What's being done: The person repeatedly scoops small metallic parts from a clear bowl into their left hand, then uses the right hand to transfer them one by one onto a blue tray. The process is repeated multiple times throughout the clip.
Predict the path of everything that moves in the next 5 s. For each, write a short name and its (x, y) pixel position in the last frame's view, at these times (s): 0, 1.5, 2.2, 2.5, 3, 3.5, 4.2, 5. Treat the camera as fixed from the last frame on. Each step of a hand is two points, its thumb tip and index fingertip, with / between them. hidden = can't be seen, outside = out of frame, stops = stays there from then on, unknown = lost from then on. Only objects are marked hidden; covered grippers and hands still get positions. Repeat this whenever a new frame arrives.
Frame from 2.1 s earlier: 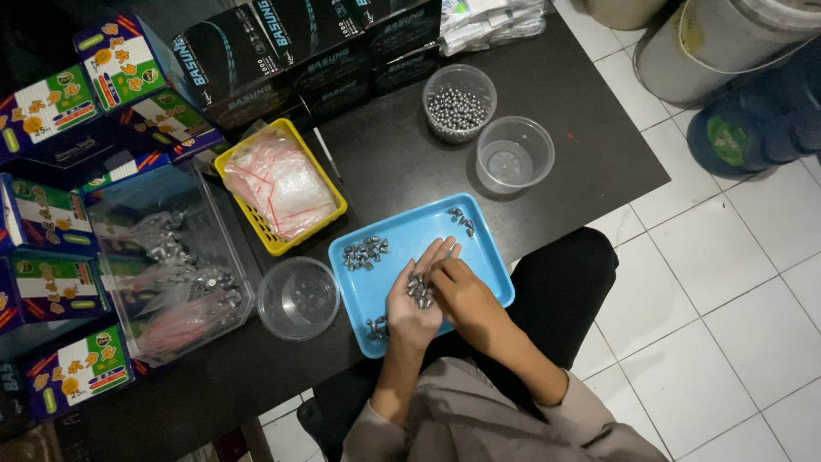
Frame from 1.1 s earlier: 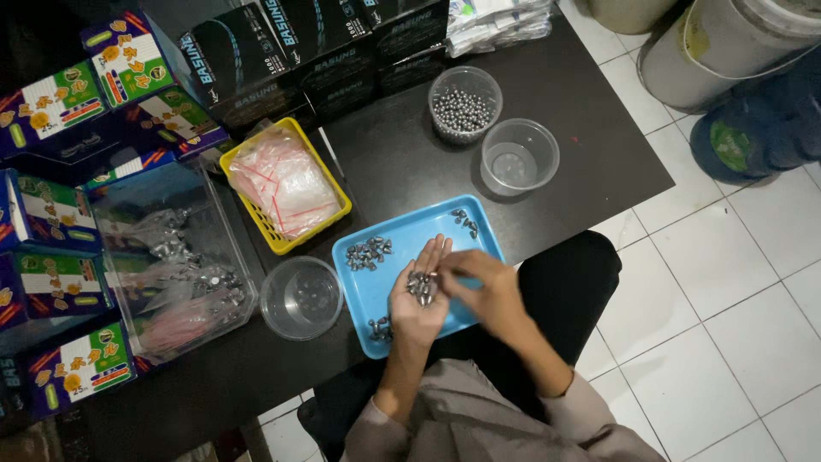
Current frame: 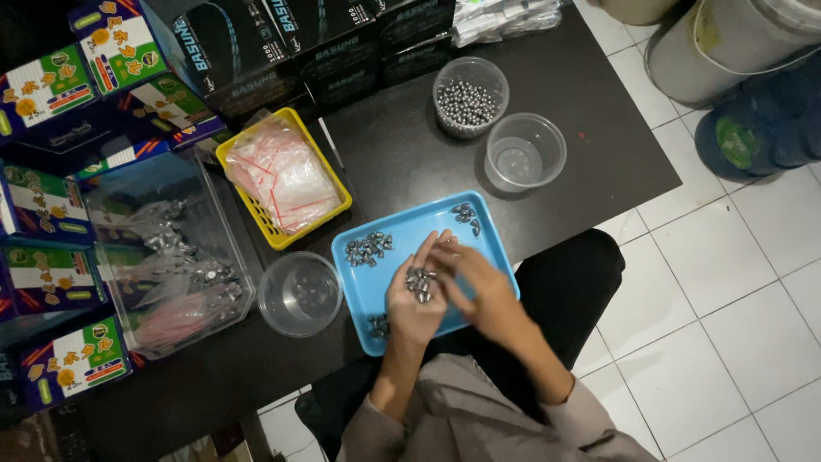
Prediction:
left hand: (411, 259)/(432, 237) (405, 265)/(426, 242) (402, 262)/(426, 236) (398, 256)/(425, 234) (407, 253)/(428, 235) (408, 255)/(430, 228) (404, 261)/(428, 234) (395, 267)/(418, 237)
right hand: (443, 279)/(437, 261) (477, 237)/(469, 234) (459, 255)/(450, 243) (425, 313)/(417, 292) (431, 308)/(431, 309) (435, 289)/(437, 289) (428, 301)/(432, 295) (469, 246)/(465, 235)

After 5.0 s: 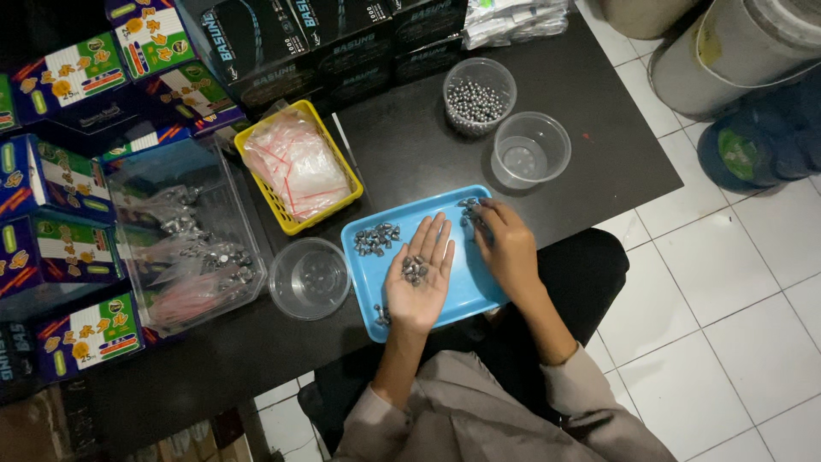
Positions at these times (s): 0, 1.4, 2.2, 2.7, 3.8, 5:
right hand: (478, 234)/(475, 223) (467, 236)/(472, 229) (438, 282)/(436, 263) (430, 295)/(423, 293) (485, 226)/(482, 219) (444, 275)/(444, 259)

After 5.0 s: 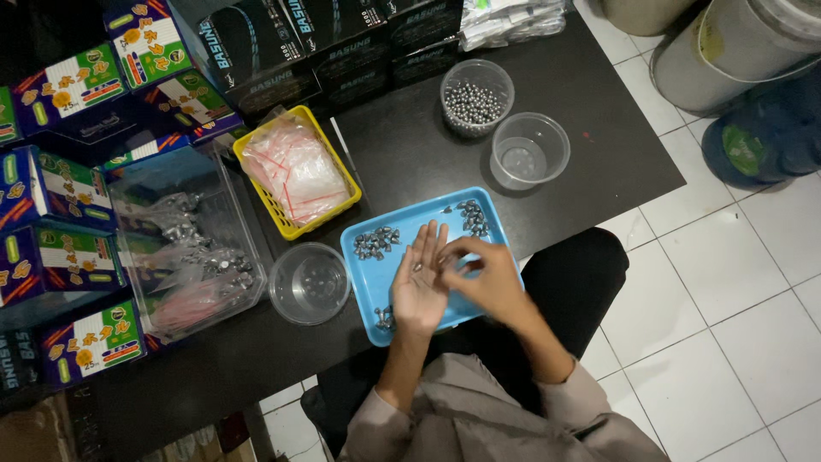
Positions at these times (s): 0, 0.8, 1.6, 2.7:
left hand: (409, 255)/(428, 231) (407, 257)/(422, 236) (413, 253)/(447, 233) (318, 338)/(302, 319)
right hand: (441, 277)/(441, 261) (492, 221)/(490, 214) (436, 282)/(431, 272) (370, 308)/(349, 294)

